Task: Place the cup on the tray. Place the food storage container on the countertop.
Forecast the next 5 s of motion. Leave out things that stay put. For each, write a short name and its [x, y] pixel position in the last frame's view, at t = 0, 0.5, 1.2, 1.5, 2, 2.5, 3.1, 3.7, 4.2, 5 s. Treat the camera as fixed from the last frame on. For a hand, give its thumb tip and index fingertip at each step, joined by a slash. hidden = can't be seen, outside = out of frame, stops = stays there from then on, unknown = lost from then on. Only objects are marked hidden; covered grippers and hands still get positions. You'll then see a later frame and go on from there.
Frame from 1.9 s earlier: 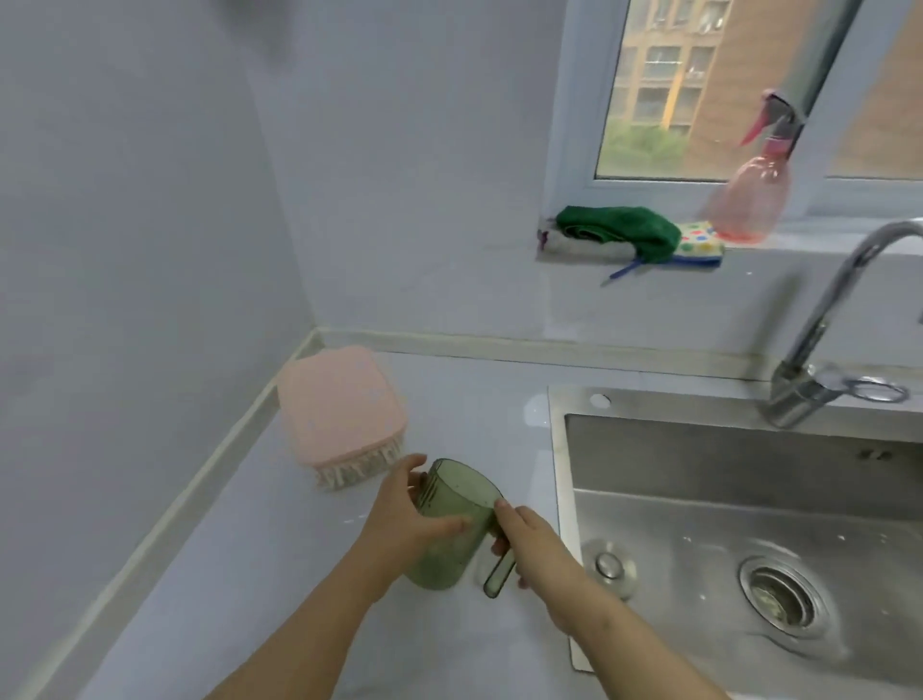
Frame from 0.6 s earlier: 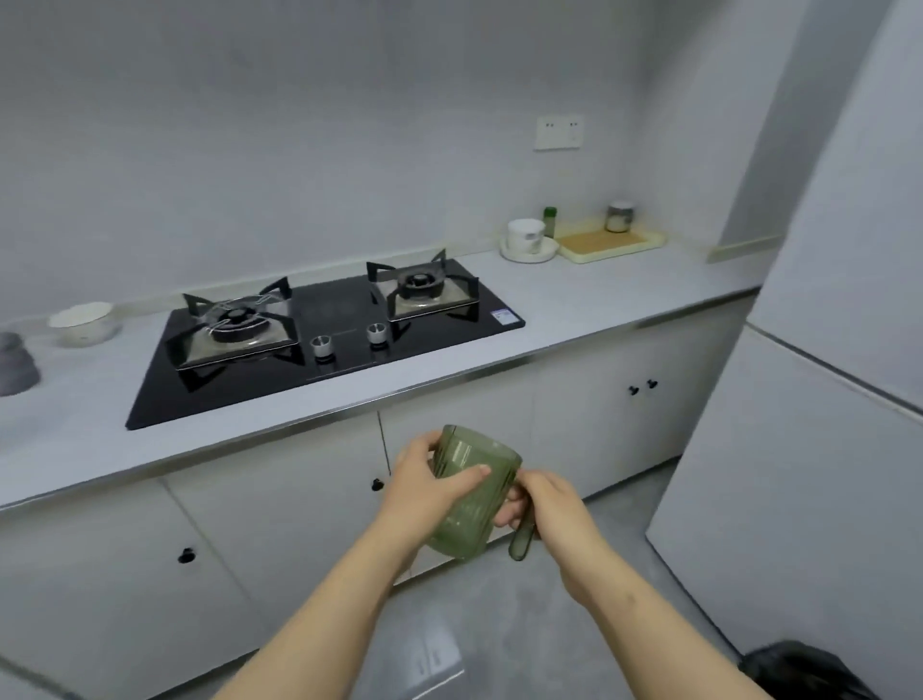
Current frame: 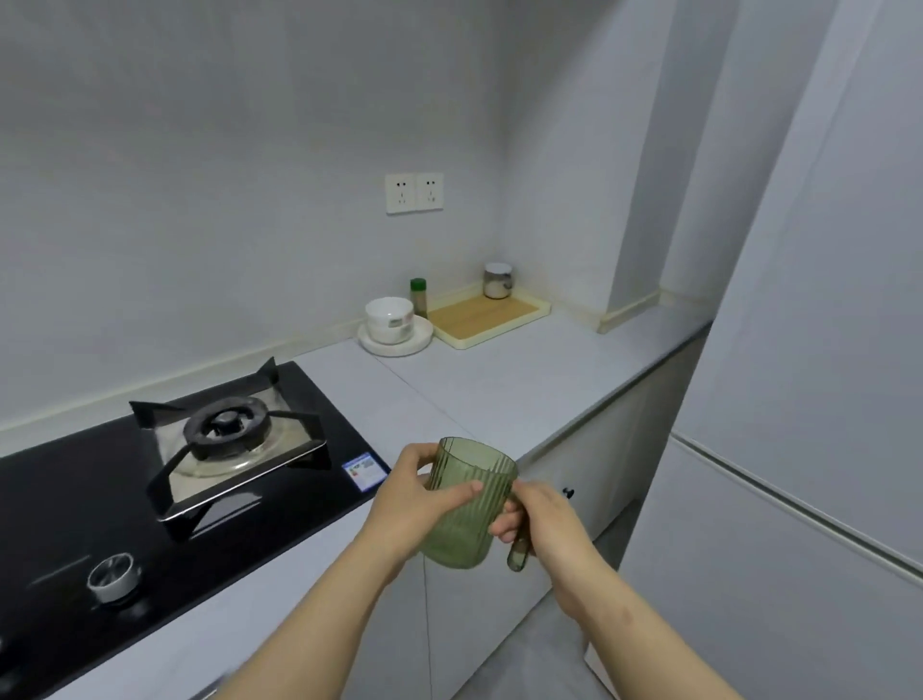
green ribbed cup: [467, 502] [503, 352] [485, 278] [469, 274] [448, 273] [449, 268] [452, 260] hidden hidden hidden
left hand: [484, 481]/[451, 445] [498, 350]/[482, 333] [472, 294]/[462, 285] [454, 295]/[451, 290] [438, 304]/[441, 294] [435, 301]/[439, 292] [320, 338]/[318, 329] unknown
right hand: [515, 481]/[504, 504] [521, 351]/[517, 365] [497, 289]/[493, 290] [475, 287]/[472, 289] [449, 291]/[449, 291] [452, 277]/[456, 280] [329, 332]/[331, 330] unknown

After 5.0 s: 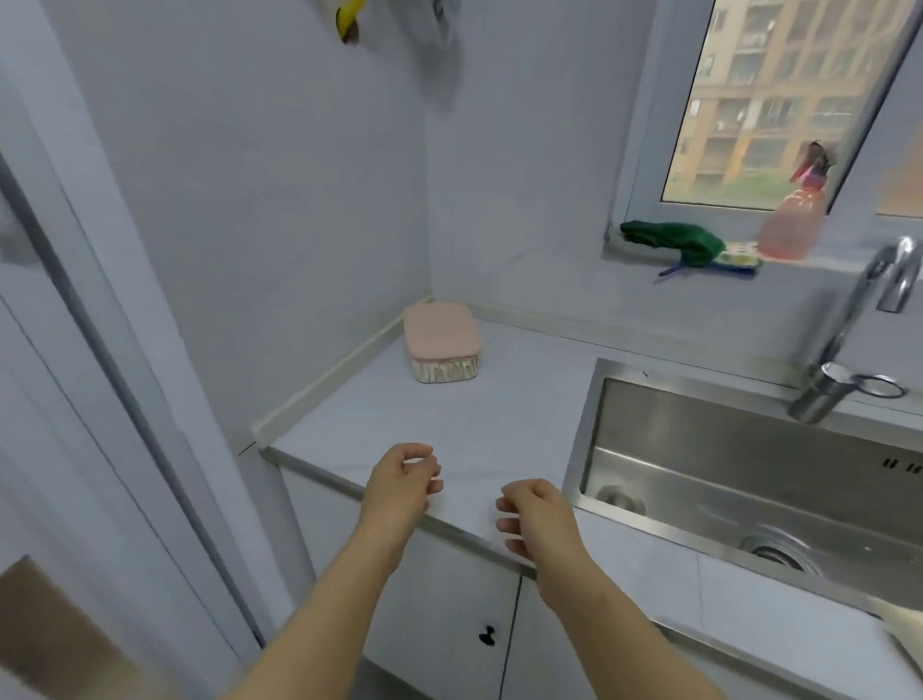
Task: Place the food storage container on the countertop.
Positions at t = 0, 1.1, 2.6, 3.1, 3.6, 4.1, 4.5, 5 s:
food container with pink lid: [443, 341] [440, 332] [498, 316] [569, 346] outside hidden hidden hidden
left hand: [427, 455]/[435, 447] [414, 339]/[407, 348] [461, 301]/[461, 305] [537, 317]/[544, 326] [867, 583]/[873, 604] unknown
right hand: [508, 490]/[501, 492] [447, 348]/[451, 362] [535, 321]/[542, 323] [615, 365]/[620, 380] outside unknown

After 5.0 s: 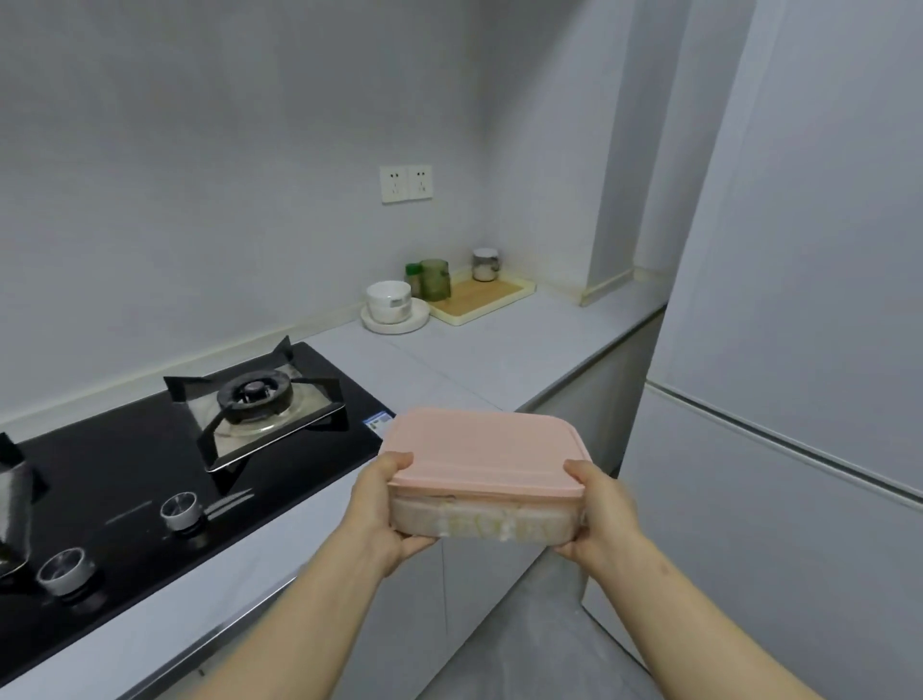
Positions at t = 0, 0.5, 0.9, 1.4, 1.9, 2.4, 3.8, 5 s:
food container with pink lid: [485, 472] [517, 357] [506, 324] [530, 309] [535, 289] stops
left hand: [420, 461]/[419, 468] [480, 352]/[479, 356] [474, 321]/[472, 325] [502, 301]/[495, 317] [518, 297]/[516, 307] [525, 292]/[518, 303] [479, 301]/[479, 300] [273, 464]/[281, 456]
right hand: [557, 466]/[560, 467] [564, 350]/[562, 356] [541, 317]/[544, 319] [562, 298]/[567, 301] [553, 296]/[555, 284] [553, 291]/[566, 283] [535, 292]/[535, 298] [331, 437]/[323, 443]

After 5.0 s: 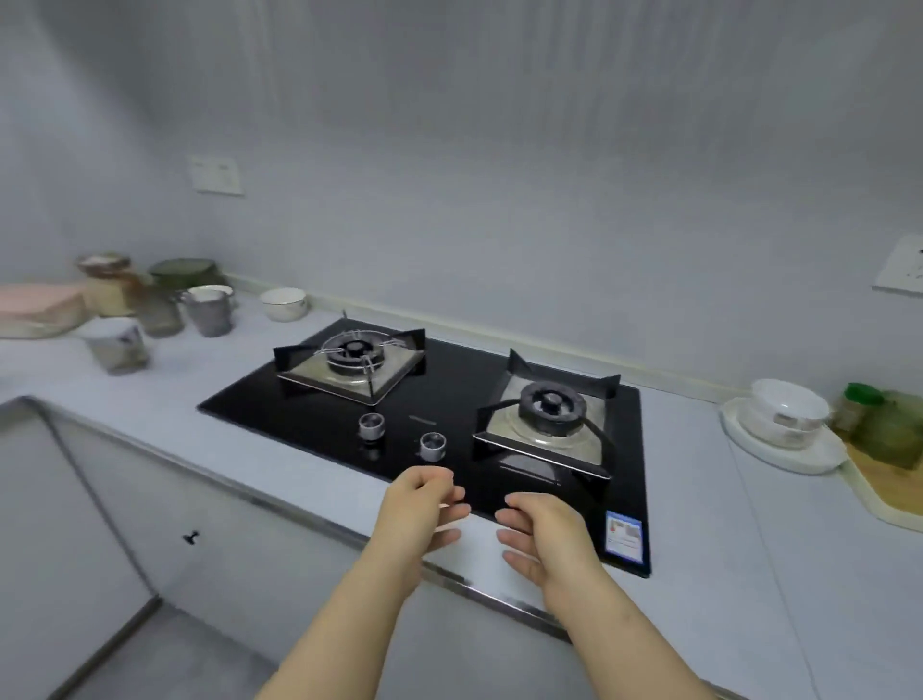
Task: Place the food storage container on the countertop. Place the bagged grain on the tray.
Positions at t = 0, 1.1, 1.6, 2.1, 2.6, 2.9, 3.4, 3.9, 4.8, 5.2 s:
clear zip bag of oats: hidden outside outside outside outside outside outside [45, 671] [814, 668] [910, 554]
left hand: [444, 475]/[455, 474] outside outside outside outside outside outside [58, 622]/[65, 625] [836, 621]/[824, 621] [921, 513]/[906, 518]
right hand: [509, 497]/[503, 495] outside outside outside outside outside outside [94, 647]/[95, 649] [888, 674]/[849, 663] outside

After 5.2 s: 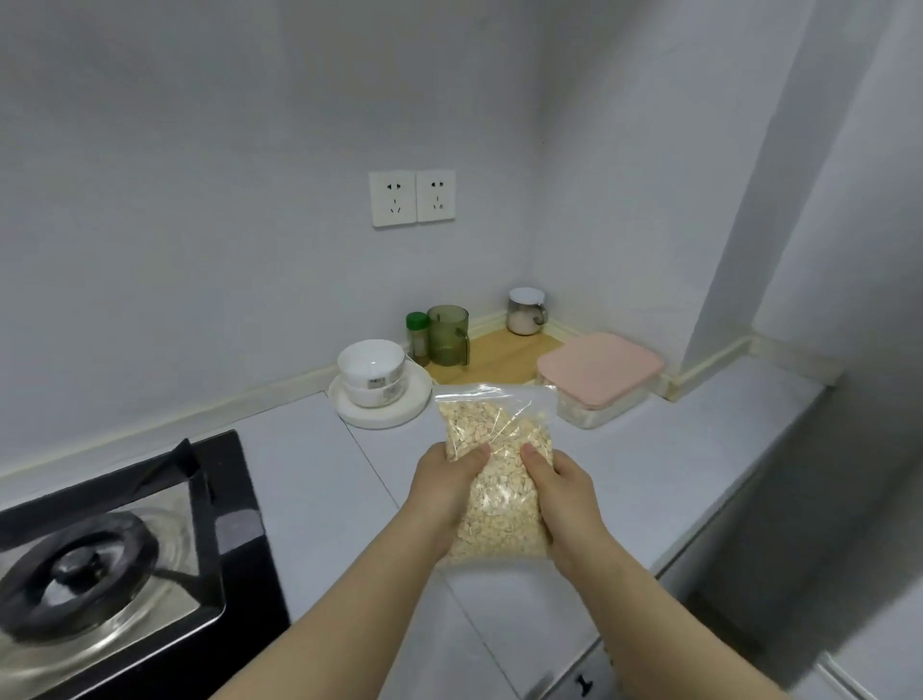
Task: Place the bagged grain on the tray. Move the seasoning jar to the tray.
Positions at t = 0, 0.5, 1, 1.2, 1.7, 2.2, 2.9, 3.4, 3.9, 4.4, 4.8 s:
clear zip bag of oats: [498, 475] [482, 344] [467, 346] [469, 350] [447, 366] [456, 380] [456, 380] hidden hidden hidden hidden
left hand: [487, 440]/[483, 442] [475, 328]/[471, 329] [450, 336]/[453, 324] [449, 342]/[454, 332] [427, 364]/[436, 364] [406, 390]/[411, 391] [287, 609]/[304, 599] unknown
right hand: [520, 444]/[508, 454] [495, 322]/[492, 328] [475, 339]/[479, 336] [475, 346]/[478, 335] [468, 378]/[466, 370] [446, 398]/[435, 391] [347, 592]/[340, 599] unknown

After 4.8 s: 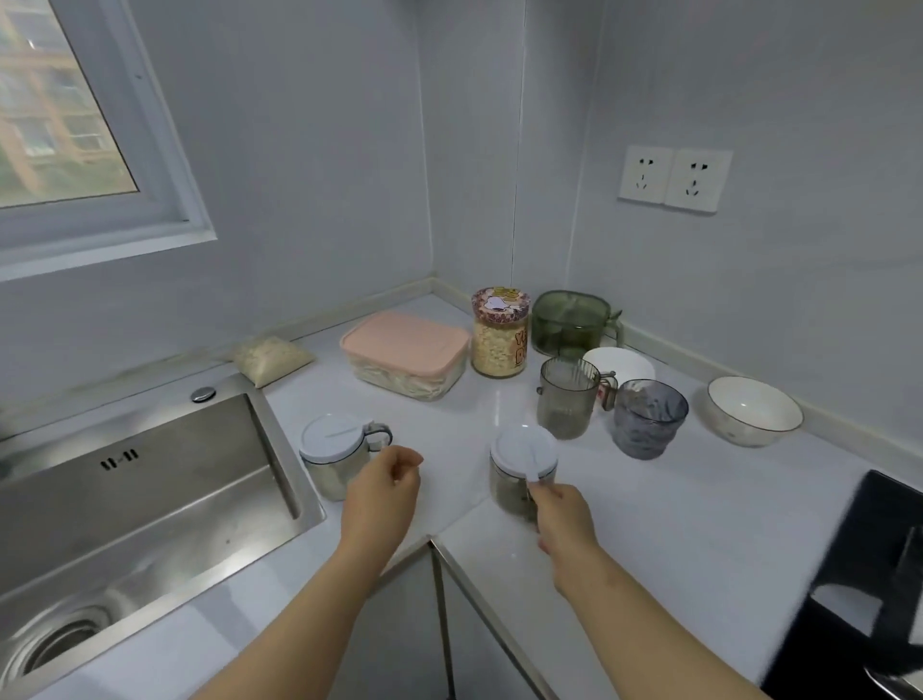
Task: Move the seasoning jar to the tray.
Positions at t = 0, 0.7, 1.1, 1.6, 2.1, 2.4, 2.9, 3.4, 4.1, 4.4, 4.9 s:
seasoning jar with white lid: [335, 455] [348, 454] [379, 455] [376, 438] [376, 436] [379, 440] [428, 404] [751, 546] hidden hidden hidden
seasoning jar with white lid: [522, 468] [505, 446] [502, 445] [497, 451] [493, 452] [492, 452] [522, 438] outside hidden hidden hidden
left hand: [405, 460]/[423, 453] [361, 434]/[340, 410] [383, 450]/[387, 418] [354, 460]/[367, 430] [390, 451]/[405, 468] [366, 458]/[382, 482] [404, 419]/[402, 448] [709, 533]/[700, 587] unknown
right hand: [530, 484]/[526, 493] [491, 465]/[493, 469] [476, 475]/[471, 477] [485, 479]/[478, 490] [487, 477]/[479, 493] [499, 478]/[490, 496] [535, 464]/[520, 485] outside unknown

